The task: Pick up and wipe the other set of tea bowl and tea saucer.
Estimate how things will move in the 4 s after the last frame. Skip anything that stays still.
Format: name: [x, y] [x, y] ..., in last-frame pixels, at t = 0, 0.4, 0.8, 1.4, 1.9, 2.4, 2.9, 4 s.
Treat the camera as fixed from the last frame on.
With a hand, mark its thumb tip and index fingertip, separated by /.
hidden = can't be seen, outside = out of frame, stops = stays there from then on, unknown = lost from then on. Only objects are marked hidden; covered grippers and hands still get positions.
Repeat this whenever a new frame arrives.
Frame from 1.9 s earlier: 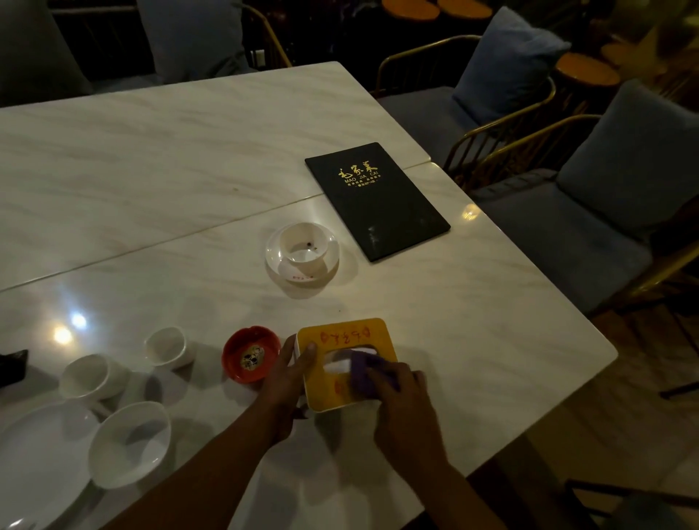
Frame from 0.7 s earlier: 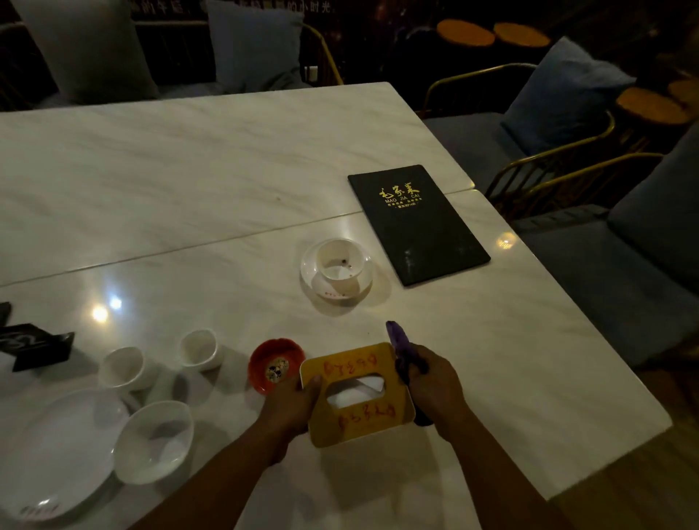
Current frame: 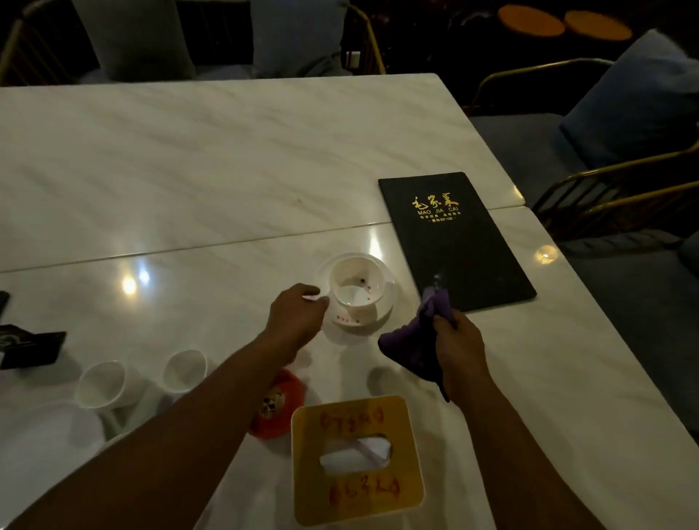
purple cleaning cloth: [418, 340] [383, 318] [379, 316] [352, 286] [362, 425] [337, 356] [338, 449] [424, 326]
small white tea bowl: [357, 287] [358, 285] [358, 280] [354, 292] [348, 334] [326, 359] [336, 349] [415, 310]
left hand: [329, 297]/[320, 291] [331, 269]/[333, 268] [334, 260]/[335, 263] [339, 270]/[338, 258] [339, 327]/[339, 291] [301, 344]/[317, 312] [314, 337]/[326, 303] [414, 276]/[418, 279]
right hand: [432, 317]/[427, 310] [397, 293]/[390, 276] [395, 288]/[387, 273] [377, 311]/[362, 281] [339, 370]/[327, 328] [326, 396]/[330, 358] [321, 393]/[310, 372] [450, 342]/[411, 327]

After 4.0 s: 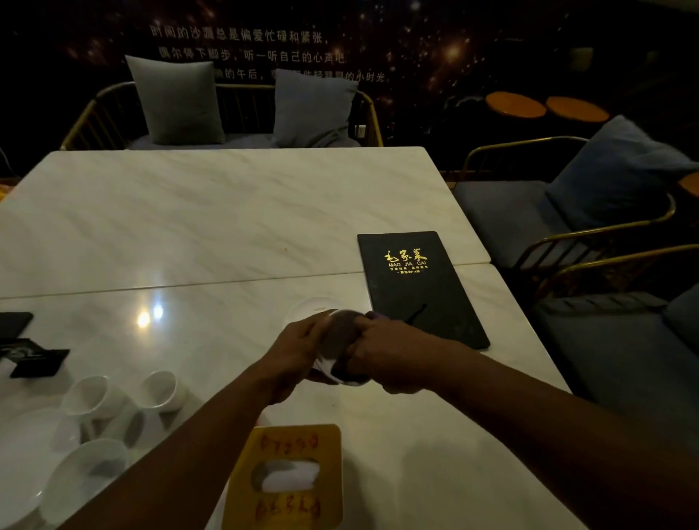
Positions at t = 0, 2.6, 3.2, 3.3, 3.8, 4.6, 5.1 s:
purple cleaning cloth: [348, 358] [330, 340] [416, 356] [414, 364] [397, 366] [375, 352] [375, 327]
small white tea bowl: [340, 344] [307, 328] [313, 355] [312, 368] [309, 394] [296, 389] [296, 389]
white saucer with red lettering: [315, 310] [315, 310] [315, 310] [315, 310] [315, 310] [319, 327] [317, 313]
left hand: [337, 314]/[346, 318] [284, 284]/[299, 309] [333, 379]/[313, 325] [327, 396]/[309, 337] [315, 426]/[320, 360] [294, 326]/[285, 328] [296, 315]/[290, 306]
right hand: [368, 374]/[338, 359] [339, 340]/[332, 324] [426, 361]/[426, 343] [424, 368]/[424, 352] [404, 369]/[404, 353] [383, 340]/[386, 329] [383, 315]/[383, 305]

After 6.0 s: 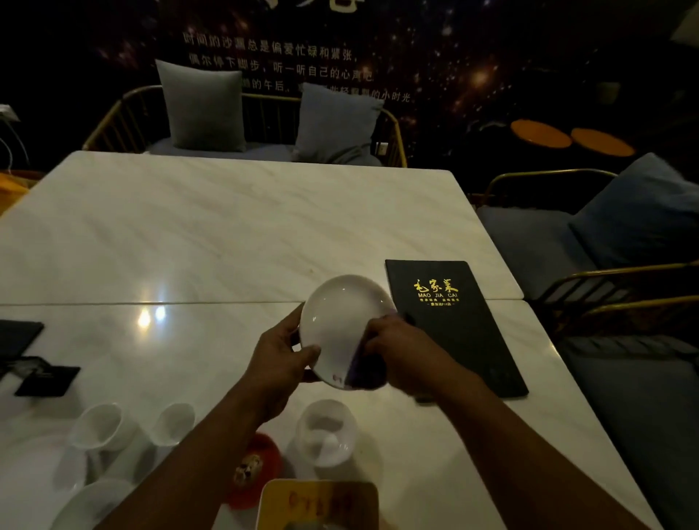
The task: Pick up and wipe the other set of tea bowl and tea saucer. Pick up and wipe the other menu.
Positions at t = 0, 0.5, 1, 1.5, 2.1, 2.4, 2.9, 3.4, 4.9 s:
purple cleaning cloth: [368, 364] [364, 304] [378, 363] [314, 333] [396, 392] [389, 394] [384, 393] [438, 416] [527, 415]
white saucer with red lettering: [347, 331] [354, 333] [353, 338] [348, 329] [335, 344] [341, 350] stops
left hand: [326, 350]/[318, 301] [326, 354]/[323, 303] [324, 344]/[324, 311] [321, 349]/[317, 307] [308, 355]/[301, 327] [317, 357]/[308, 334] [317, 359]/[311, 345] [330, 348]/[313, 329] [439, 371]/[409, 362]
right hand: [377, 358]/[353, 349] [380, 333]/[366, 301] [384, 351]/[371, 345] [332, 358]/[312, 330] [391, 370]/[382, 355] [380, 366]/[372, 368] [376, 369]/[370, 363] [435, 388]/[431, 383] [522, 391]/[520, 380]

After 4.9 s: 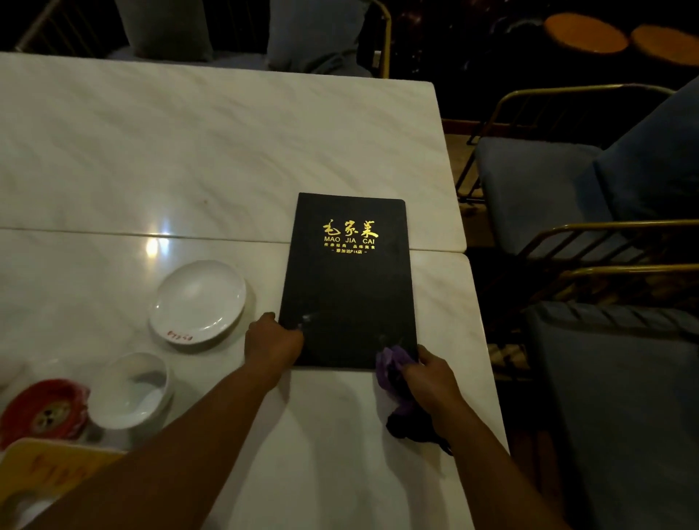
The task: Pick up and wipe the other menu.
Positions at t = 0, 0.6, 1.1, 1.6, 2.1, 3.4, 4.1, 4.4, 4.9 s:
purple cleaning cloth: [403, 393] [427, 474] [345, 410] [353, 468] [302, 424] [277, 342] [363, 353] [323, 456] [366, 459]
black menu with gold lettering: [349, 280] [339, 341] [322, 393] [327, 394] [330, 394] [320, 398] [318, 396] [319, 392] [327, 385]
left hand: [300, 332]/[274, 318] [268, 359]/[282, 373] [251, 428]/[270, 420] [243, 412]/[264, 417] [248, 409]/[269, 419] [252, 438]/[259, 418] [246, 428]/[251, 411] [245, 429]/[248, 407] [263, 430]/[247, 417]
right hand: [400, 366]/[414, 352] [416, 444]/[416, 428] [362, 441]/[352, 393] [369, 508]/[349, 464] [302, 459]/[291, 424] [289, 363]/[276, 333] [353, 381]/[349, 339] [305, 520]/[300, 453] [367, 477]/[352, 447]

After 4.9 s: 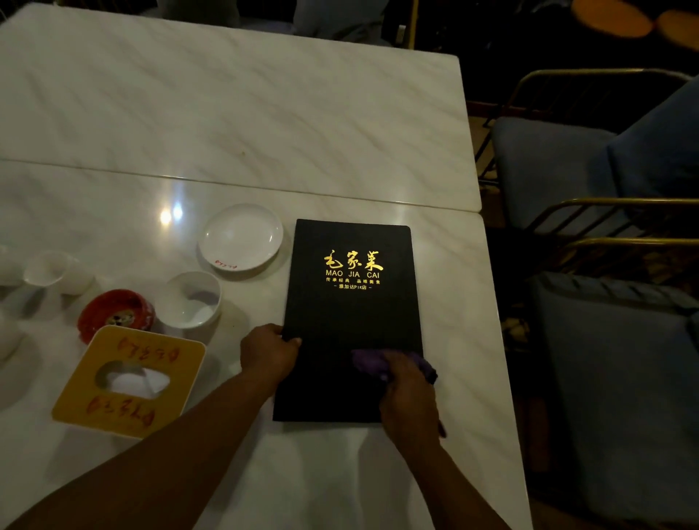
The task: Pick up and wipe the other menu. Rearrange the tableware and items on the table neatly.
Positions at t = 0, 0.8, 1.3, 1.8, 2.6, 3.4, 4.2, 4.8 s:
purple cleaning cloth: [388, 366] [302, 328] outside outside outside hidden hidden hidden
black menu with gold lettering: [351, 317] [353, 304] [353, 304] [353, 304] [353, 304] [353, 304] [350, 322] [374, 247]
left hand: [301, 339]/[285, 332] [298, 322]/[303, 302] outside outside outside [50, 281]/[67, 249] [318, 338]/[304, 302] [355, 286]/[341, 241]
right hand: [388, 379]/[376, 356] [324, 334]/[319, 311] outside outside outside [119, 324]/[131, 303] [382, 366]/[420, 338] [403, 284]/[434, 266]

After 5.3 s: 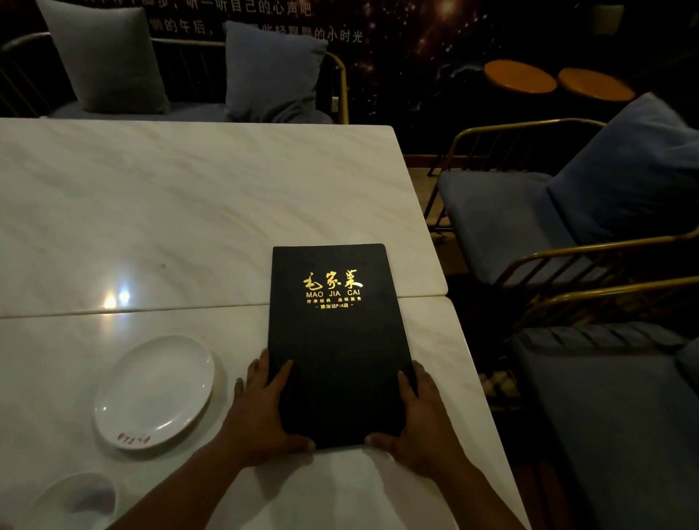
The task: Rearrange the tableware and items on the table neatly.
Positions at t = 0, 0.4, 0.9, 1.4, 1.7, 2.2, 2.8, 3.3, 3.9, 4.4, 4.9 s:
small white tea bowl: [72, 505] [72, 505] [72, 505] [72, 505] [72, 505] [72, 505] [72, 505] outside [164, 336] [192, 321] [177, 323]
white saucer with red lettering: [154, 391] [154, 391] [154, 391] [157, 391] [167, 375] [188, 330] [168, 331] stops
left hand: [321, 442]/[288, 353] [318, 438]/[288, 347] [302, 418]/[284, 352] [108, 395]/[92, 372] [112, 381]/[116, 360] [138, 334]/[145, 318] [97, 347]/[96, 375] [35, 449]/[39, 488] [114, 349]/[129, 320] [147, 328]/[160, 302] [109, 334]/[118, 322]
right hand: [364, 431]/[404, 360] [361, 426]/[402, 358] [360, 416]/[392, 365] [199, 388]/[224, 372] [212, 379]/[218, 368] [235, 333]/[244, 320] [194, 387]/[186, 389] outside/[104, 490] [194, 330]/[199, 322] [220, 317]/[224, 312] [210, 335]/[206, 337]

